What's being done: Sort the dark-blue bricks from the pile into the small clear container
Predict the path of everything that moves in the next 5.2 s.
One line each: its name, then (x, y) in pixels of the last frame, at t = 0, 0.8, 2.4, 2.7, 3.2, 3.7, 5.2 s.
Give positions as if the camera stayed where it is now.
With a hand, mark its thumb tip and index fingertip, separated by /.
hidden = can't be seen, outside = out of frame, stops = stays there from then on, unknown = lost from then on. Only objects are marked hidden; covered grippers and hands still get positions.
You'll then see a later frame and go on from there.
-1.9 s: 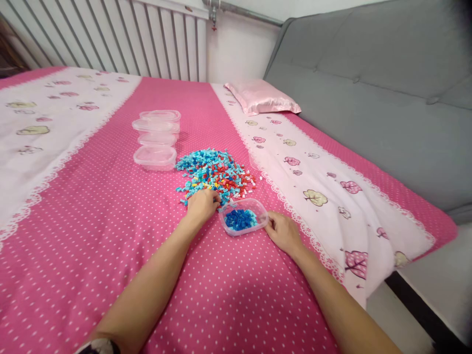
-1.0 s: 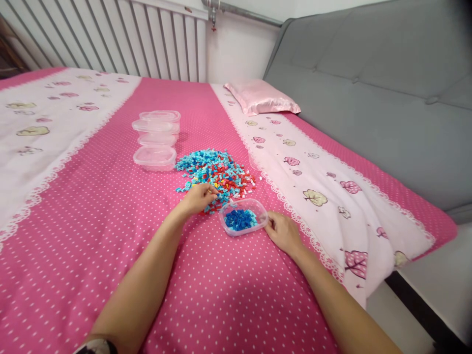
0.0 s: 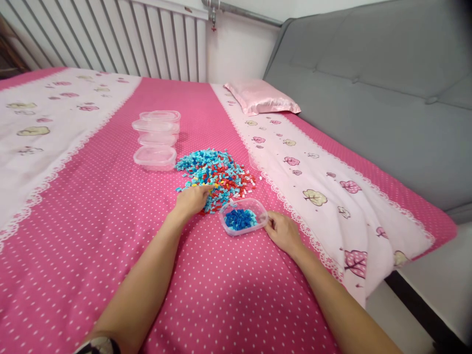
left hand: (208, 192)/(212, 186) (212, 191)/(212, 189) (218, 190)/(216, 189) (187, 169)/(186, 171) (176, 174)/(179, 173) (207, 193)/(191, 201) (188, 189)/(190, 188)

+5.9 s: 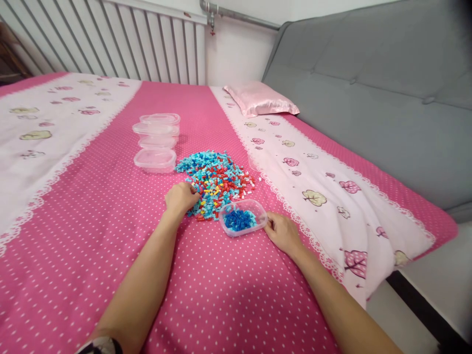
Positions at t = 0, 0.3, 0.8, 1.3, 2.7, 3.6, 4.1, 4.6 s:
left hand: (197, 195)/(194, 196) (197, 186)/(195, 190) (193, 176)/(196, 176) (201, 180)/(202, 180) (204, 181)/(203, 177) (197, 177)/(197, 181) (200, 199)/(206, 193) (201, 199)/(202, 196)

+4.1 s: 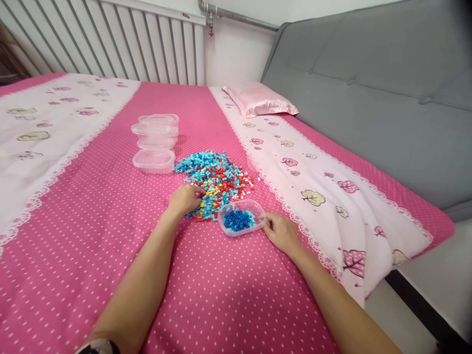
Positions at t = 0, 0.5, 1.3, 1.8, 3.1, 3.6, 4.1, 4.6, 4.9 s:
handful of dark-blue bricks: hidden hidden (190, 187) (201, 187) hidden hidden hidden hidden hidden
left hand: (199, 200)/(205, 194) (200, 199)/(201, 197) (198, 177)/(194, 176) (200, 177)/(205, 171) (189, 162)/(204, 173) (198, 228)/(196, 192) (209, 192)/(204, 178) (203, 207)/(200, 181) (210, 225)/(201, 183)

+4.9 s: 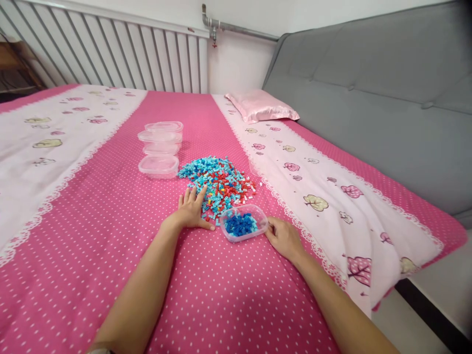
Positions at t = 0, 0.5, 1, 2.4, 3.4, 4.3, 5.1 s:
left hand: (212, 230)/(204, 188) (231, 211)/(235, 200) (219, 200)/(220, 195) (218, 214)/(212, 195) (198, 248)/(204, 227) (198, 249)/(201, 227) (202, 255)/(203, 239)
right hand: (266, 227)/(270, 233) (266, 226)/(265, 231) (265, 226)/(263, 229) (265, 229)/(265, 234) (306, 272)/(321, 250) (304, 268)/(322, 249) (304, 259)/(314, 245)

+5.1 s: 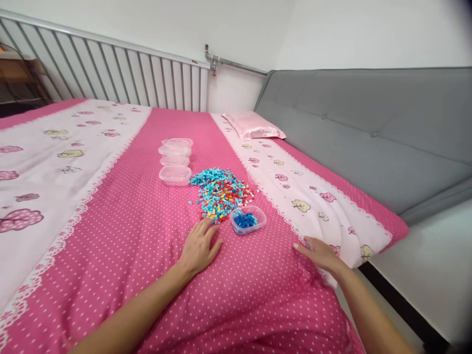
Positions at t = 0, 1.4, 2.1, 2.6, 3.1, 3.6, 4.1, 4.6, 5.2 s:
small clear plastic container: (248, 219) (238, 165) (251, 169) stops
left hand: (220, 240)/(219, 230) (204, 176)/(203, 180) (210, 175)/(207, 178) (211, 176)/(209, 177) (217, 180)/(215, 181) (217, 181)/(216, 182) (218, 180)/(216, 181) (208, 174)/(218, 175) (213, 178)/(223, 179)
right hand: (295, 244)/(302, 236) (246, 169)/(250, 168) (255, 175)/(257, 174) (250, 177)/(251, 179) (242, 183)/(239, 183) (234, 193)/(231, 189) (235, 194)/(232, 192) (240, 187)/(236, 182) (239, 177)/(235, 173)

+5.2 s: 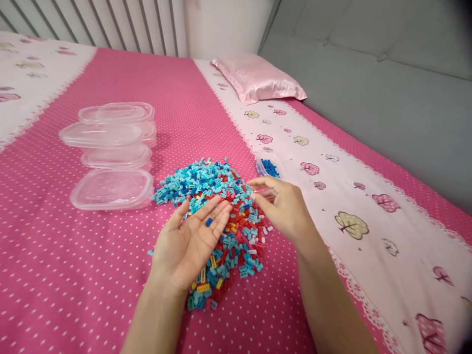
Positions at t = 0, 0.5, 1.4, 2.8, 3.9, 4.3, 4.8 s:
handful of dark-blue bricks: (209, 222) (201, 221) (200, 217) (175, 223) (179, 224) (190, 222) (175, 224)
left hand: (195, 203)/(218, 196) (182, 201)/(206, 197) (180, 203)/(203, 197) (158, 213)/(167, 211) (166, 213)/(173, 211) (176, 209)/(188, 203) (159, 213)/(168, 209)
right hand: (253, 196)/(245, 185) (249, 209)/(245, 207) (240, 195)/(231, 189) (222, 210)/(210, 207) (221, 213)/(214, 213) (217, 209)/(206, 209) (213, 214)/(203, 209)

